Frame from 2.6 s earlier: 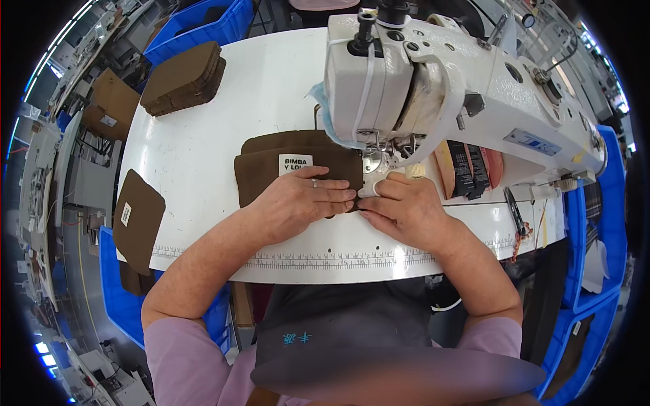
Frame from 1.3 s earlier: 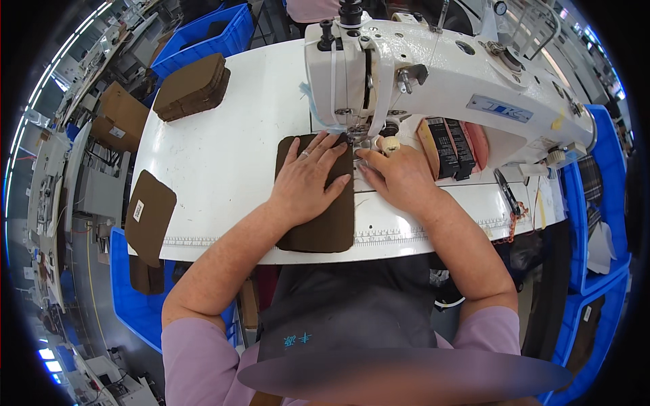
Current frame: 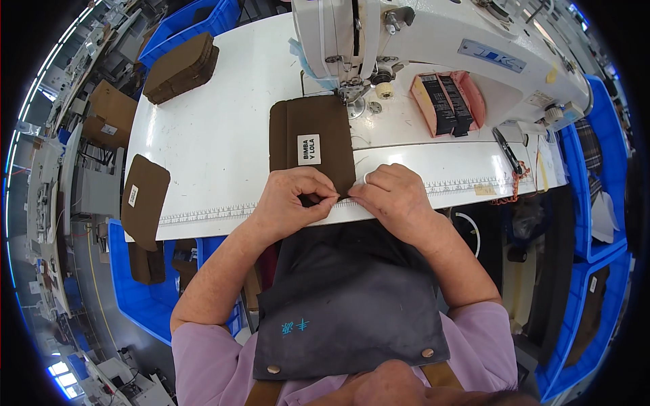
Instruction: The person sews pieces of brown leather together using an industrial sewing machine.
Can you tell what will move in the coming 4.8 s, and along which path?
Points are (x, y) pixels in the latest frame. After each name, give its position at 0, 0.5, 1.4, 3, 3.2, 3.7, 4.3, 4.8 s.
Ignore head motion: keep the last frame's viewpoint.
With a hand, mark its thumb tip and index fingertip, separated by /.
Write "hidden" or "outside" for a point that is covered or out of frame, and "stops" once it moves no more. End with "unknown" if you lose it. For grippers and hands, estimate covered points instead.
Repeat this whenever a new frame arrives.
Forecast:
left hand: (327, 203)/(330, 198) (326, 205)/(330, 200) (320, 201)/(323, 197) (330, 188)/(322, 184) (331, 186)/(313, 184) (328, 198)/(335, 188) (332, 211)/(343, 204) (333, 214)/(345, 204)
right hand: (358, 203)/(357, 193) (360, 209)/(359, 191) (347, 200)/(351, 185) (349, 189)/(358, 182) (349, 184)/(351, 166) (354, 194)/(356, 172) (359, 230)/(358, 213) (358, 229)/(357, 214)

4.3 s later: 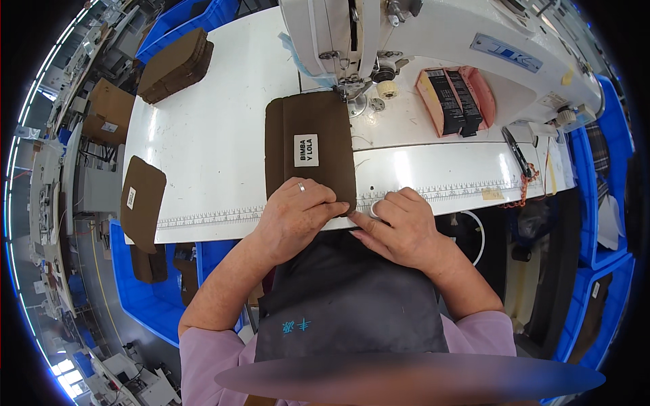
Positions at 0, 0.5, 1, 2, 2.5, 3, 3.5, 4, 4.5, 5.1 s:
brown pocket panel with white logo label: (310, 153) (310, 154) (308, 154) (304, 144) (300, 107) (290, 77) (274, 105) (282, 129) (285, 127) (288, 130)
left hand: (331, 215)/(343, 208) (332, 218)/(345, 208) (334, 221)/(341, 213) (345, 178)/(356, 147) (339, 168)/(346, 147) (336, 126)/(339, 117) (346, 130)/(338, 113) (354, 150)/(338, 116) (328, 153)/(335, 144) (329, 157)/(343, 147)
right hand: (359, 234)/(358, 218) (359, 233)/(358, 218) (366, 225)/(368, 210) (369, 208)/(363, 198) (363, 163)/(361, 156) (362, 137)/(351, 116) (362, 132)/(354, 113) (364, 131)/(357, 118) (360, 178)/(347, 159) (361, 182)/(352, 162)

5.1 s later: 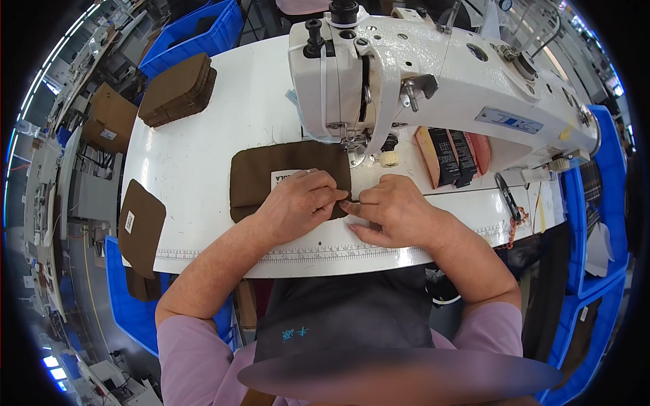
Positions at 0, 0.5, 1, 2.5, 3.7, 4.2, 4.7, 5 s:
brown pocket panel with white logo label: (290, 181) (288, 181) (287, 180) (287, 211) (283, 202) stops
black care labels: hidden hidden hidden hidden (405, 203) (382, 210) (411, 204) (402, 202)
left hand: (328, 203)/(342, 194) (332, 201)/(340, 190) (332, 207)/(345, 195) (288, 195)/(243, 202) (398, 205)/(406, 206) (385, 205)/(388, 192) (411, 209)/(413, 201) (408, 207)/(402, 190)
right hand: (357, 229)/(349, 209) (360, 214)/(357, 200) (362, 208)/(359, 199) (375, 178)/(372, 171) (418, 238)/(421, 233) (459, 169)/(462, 161) (429, 232)/(434, 228) (404, 234)/(416, 207)

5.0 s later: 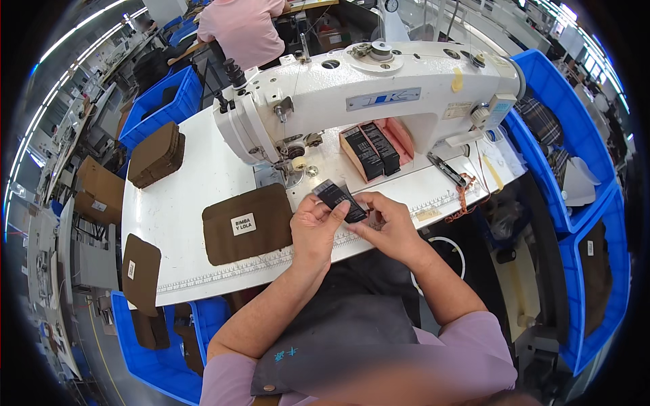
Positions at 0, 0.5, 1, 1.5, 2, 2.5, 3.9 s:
black care labels: (340, 201) (348, 218) (352, 213) (332, 233) (282, 206) stops
left hand: (345, 203)/(338, 191) (329, 225)/(330, 214) (337, 221)/(337, 214) (326, 241)/(323, 234) (276, 202)/(274, 201) (275, 203)/(275, 201) (274, 206)/(271, 196)
right hand: (350, 227)/(355, 202) (368, 222)/(366, 207) (372, 217)/(371, 208) (343, 236)/(338, 228) (311, 245)/(305, 228) (312, 243)/(305, 228) (308, 216)/(297, 207)

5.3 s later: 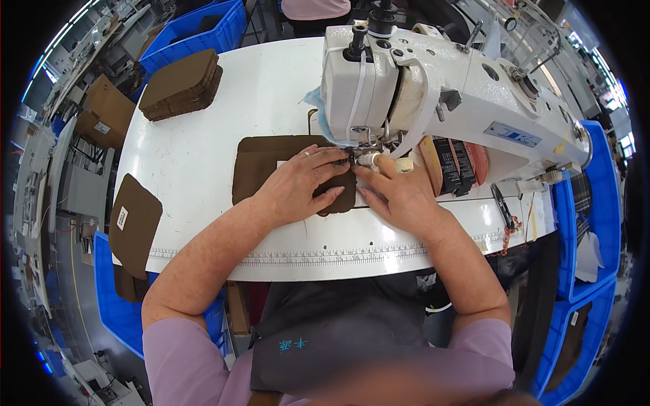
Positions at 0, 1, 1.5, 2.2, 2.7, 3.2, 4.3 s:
brown pocket panel with white logo label: (294, 175) (294, 176) (297, 157) (284, 153) (246, 236) (148, 294) hidden
black care labels: (339, 159) (343, 157) hidden hidden (270, 206) (136, 290) hidden
left hand: (337, 191)/(345, 167) (335, 196)/(346, 171) (338, 176)/(345, 153) (348, 160)/(344, 127) (253, 220)/(232, 178) (156, 296)/(152, 284) (183, 90)/(176, 87)
right hand: (363, 193)/(358, 170) (366, 185)/(360, 174) (367, 183)/(364, 166) (373, 174)/(365, 162) (382, 167)/(375, 153) (390, 167)/(381, 153) (382, 175)/(374, 166)

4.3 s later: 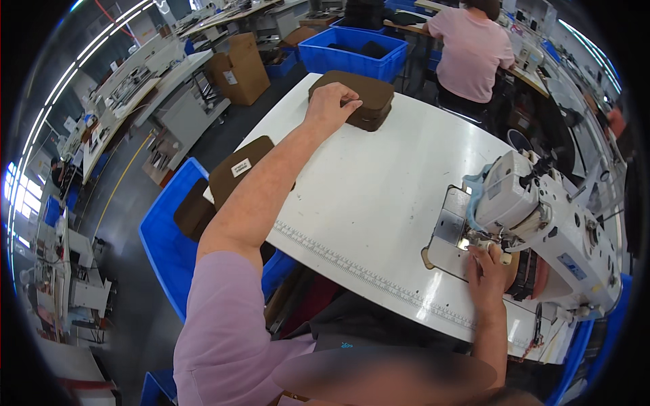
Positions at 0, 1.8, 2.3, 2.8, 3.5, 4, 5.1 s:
plain brown panel: (355, 89) (406, 250) (412, 245) stops
brown piece with white logo label: (242, 175) (249, 177) (258, 180) (270, 192) (410, 286) (412, 330) (418, 311)
left hand: (360, 105)/(354, 98) (281, 174)/(270, 160) (264, 180)/(255, 167) (269, 185)/(262, 174) (386, 262)/(352, 213) (407, 324)/(416, 288) (419, 287)/(422, 278)
right hand: (474, 259)/(472, 250) (448, 276)/(456, 254) (466, 268)/(472, 252) (467, 268)/(470, 262) (422, 312)/(431, 302) (442, 312)/(453, 300) (428, 306)/(438, 305)

